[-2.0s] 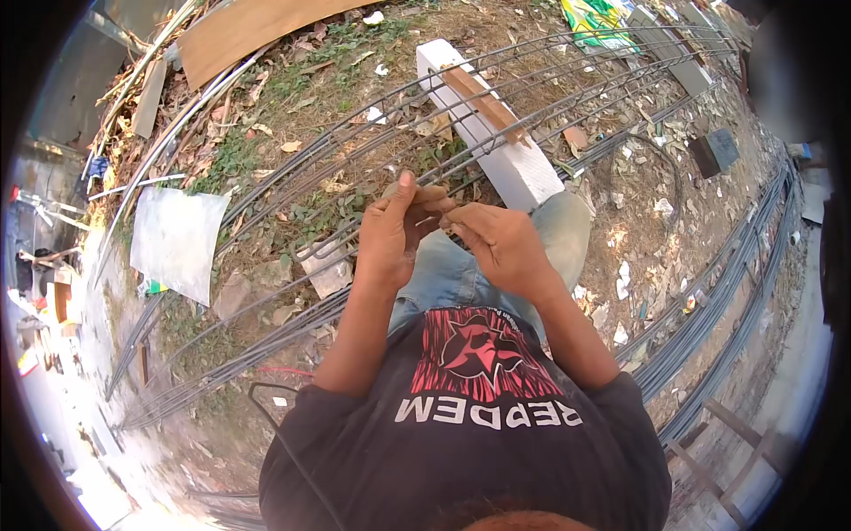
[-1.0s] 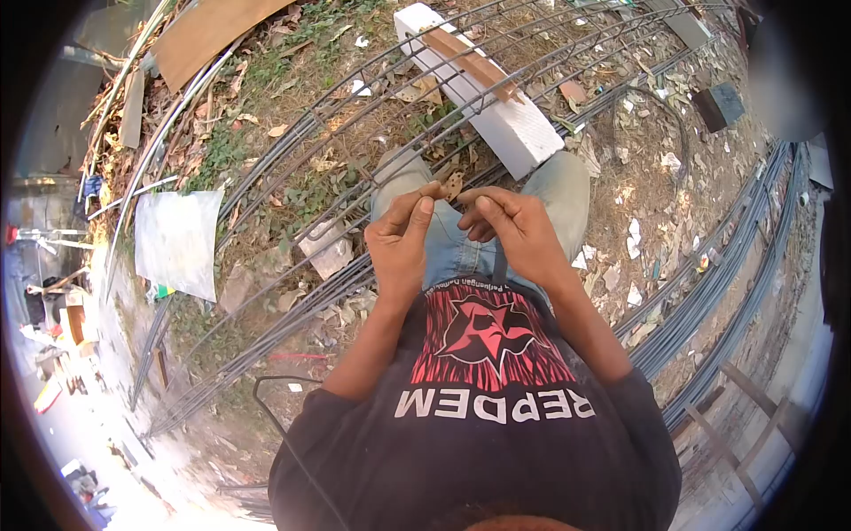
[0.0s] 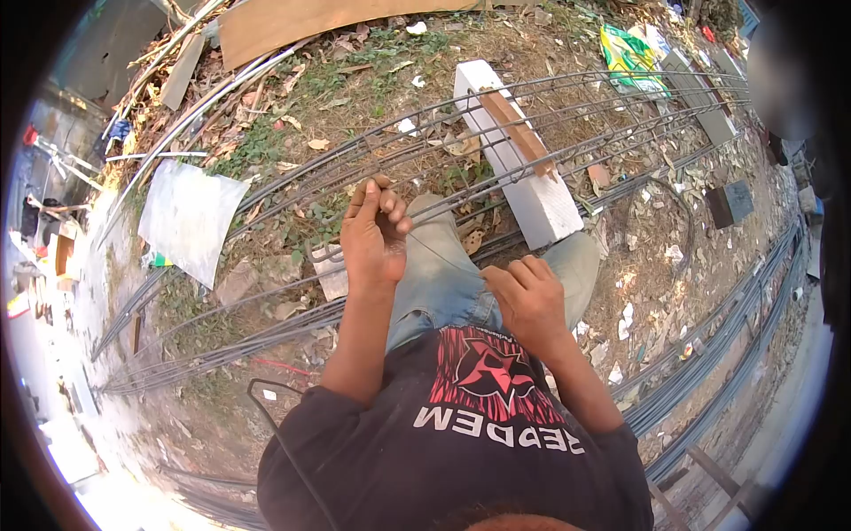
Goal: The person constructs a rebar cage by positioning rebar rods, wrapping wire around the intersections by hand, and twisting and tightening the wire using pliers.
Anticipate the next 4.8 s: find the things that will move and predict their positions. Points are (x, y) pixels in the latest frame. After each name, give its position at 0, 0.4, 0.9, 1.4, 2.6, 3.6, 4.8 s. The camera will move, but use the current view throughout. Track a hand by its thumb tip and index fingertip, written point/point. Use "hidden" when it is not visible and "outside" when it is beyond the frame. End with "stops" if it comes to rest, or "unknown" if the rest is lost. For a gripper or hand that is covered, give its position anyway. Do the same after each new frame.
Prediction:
thin tie wire: (439, 254) (434, 242) (415, 230) (406, 207) hidden hidden hidden
left hand: (370, 187)/(386, 183) (354, 151)/(368, 149) (296, 138)/(309, 132) (271, 132)/(283, 124) (293, 153)/(302, 147) (380, 159)/(394, 159) (469, 160)/(483, 167)
right hand: (497, 275)/(496, 266) (490, 312)/(483, 303) (518, 334)/(499, 314) (525, 273)/(524, 262) (567, 330)/(548, 338) (513, 274)/(513, 261) (598, 236)/(590, 236)

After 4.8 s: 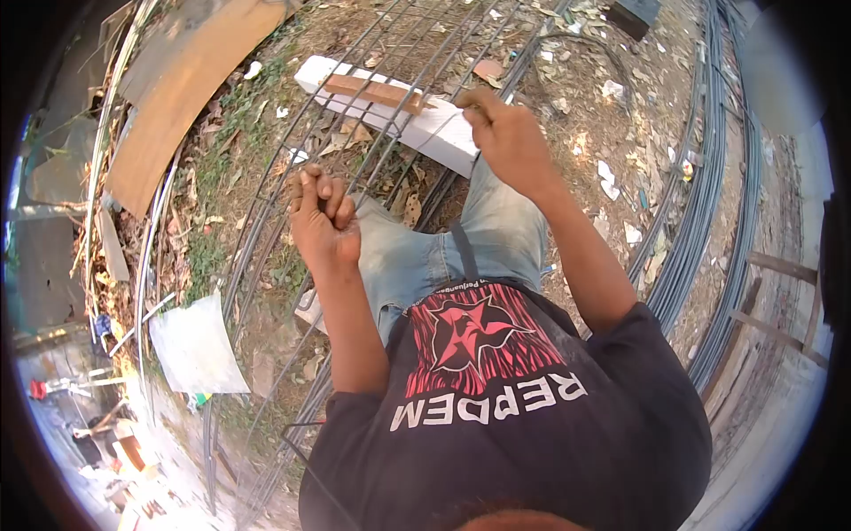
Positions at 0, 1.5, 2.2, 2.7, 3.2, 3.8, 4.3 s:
thin tie wire: hidden hidden hidden hidden hidden (406, 42) outside
left hand: (294, 173)/(308, 169) (352, 172)/(343, 195) (351, 169)/(354, 196) (351, 168)/(354, 191) (351, 170)/(357, 192) (352, 168)/(356, 190) (367, 134)/(355, 136)
right hand: (460, 138)/(458, 143) (466, 104)/(457, 110) (455, 111)/(456, 116) (406, 86)/(412, 85) (384, 117)/(393, 113) (411, 70)/(406, 64) (534, 8)/outside

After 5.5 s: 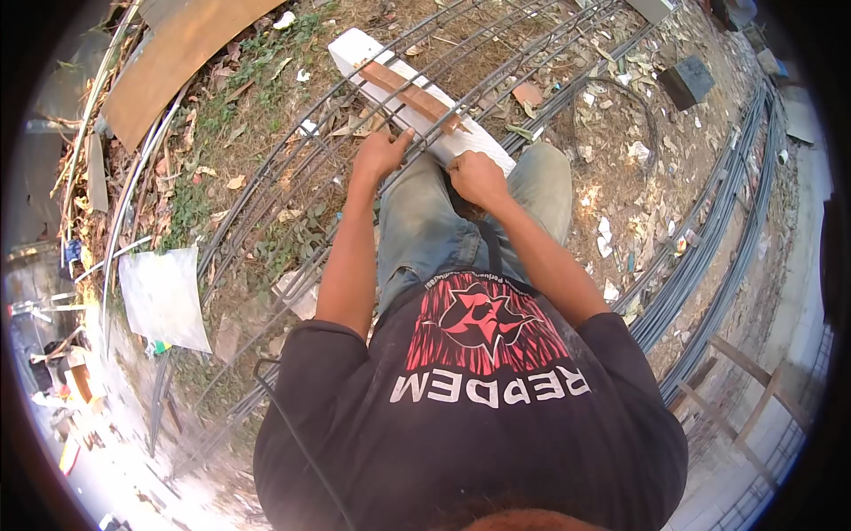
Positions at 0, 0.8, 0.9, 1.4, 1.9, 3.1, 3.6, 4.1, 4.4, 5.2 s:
thin tie wire: (436, 157) (424, 146) (425, 146) (422, 137) (424, 130) (424, 134) (422, 136) (422, 134) (427, 134) (426, 141)
long hooked rebar rod: (448, 117) (450, 116) (450, 116) (474, 100) (474, 100) (478, 96) (474, 100) (475, 98) (478, 100) (460, 117)
left hand: (413, 139)/(399, 152) (424, 135)/(419, 143) stops
right hand: (457, 170)/(451, 170) (435, 150)/(440, 151) (435, 150)/(440, 151) (435, 132)/(438, 134) (426, 126)/(426, 119) (421, 127)/(424, 115) (429, 130)/(420, 119) (428, 138)/(420, 119) (445, 130)/(438, 105) (442, 158)/(440, 147)

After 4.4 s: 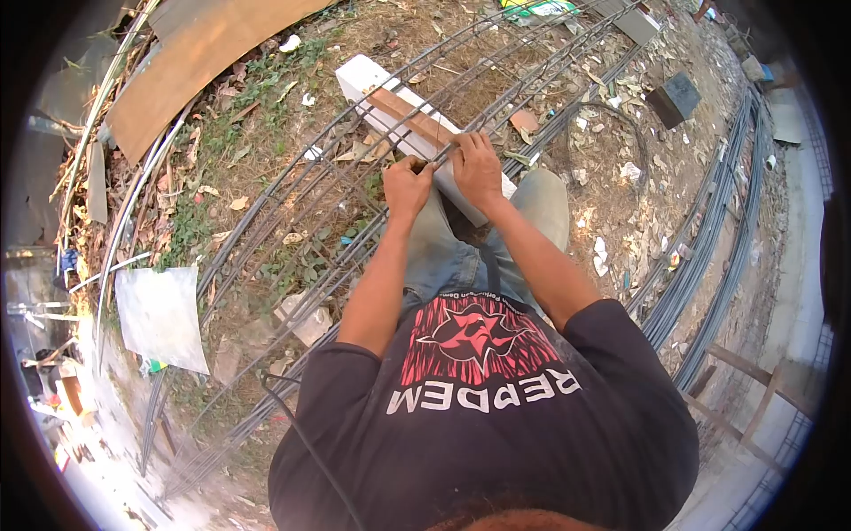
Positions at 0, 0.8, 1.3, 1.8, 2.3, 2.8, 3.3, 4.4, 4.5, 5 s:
thin tie wire: (436, 159) (435, 166) (443, 177) (438, 173) (425, 166) (421, 166) (427, 156) stops
long hooked rebar rod: (484, 126) (466, 143) (461, 144) (451, 145) (468, 130) (466, 128) (466, 127) (440, 157) (442, 152) (476, 120)
left hand: (435, 165)/(426, 167) (434, 164)/(424, 166) (434, 165)/(426, 167) (433, 167)/(426, 168) (421, 176)/(423, 173) (416, 180)/(429, 167) (428, 154)/(430, 173) stops
right hand: (453, 155)/(446, 131) (450, 183)/(447, 171) (459, 201)/(462, 199) (454, 186)/(452, 194) (423, 164)/(443, 164) (425, 165)/(431, 155) (430, 159)/(434, 154) (430, 149)/(429, 146) (433, 145)/(437, 142) (433, 164)/(440, 165)

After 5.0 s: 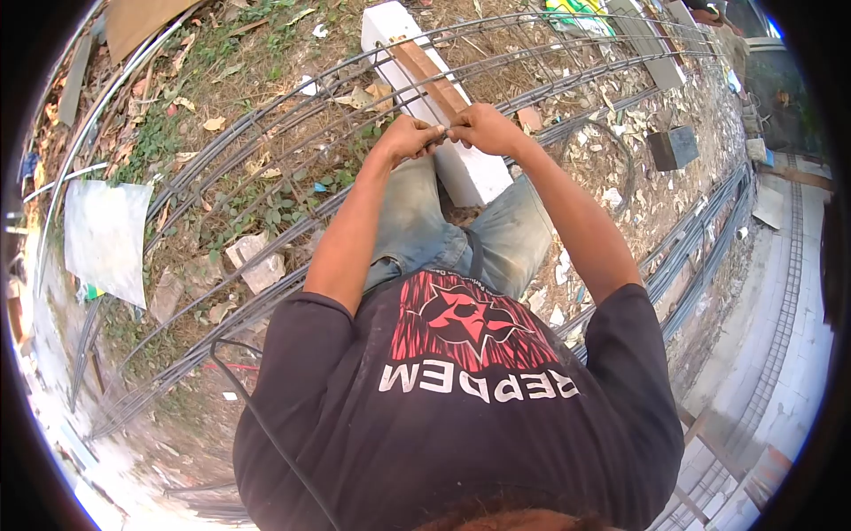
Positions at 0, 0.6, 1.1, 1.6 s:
long hooked rebar rod: (505, 106) (472, 120) (462, 111) (466, 123)
right hand: (451, 136)/(456, 139) (577, 247)/(571, 249) (481, 287)/(491, 293) (503, 280)/(502, 280)

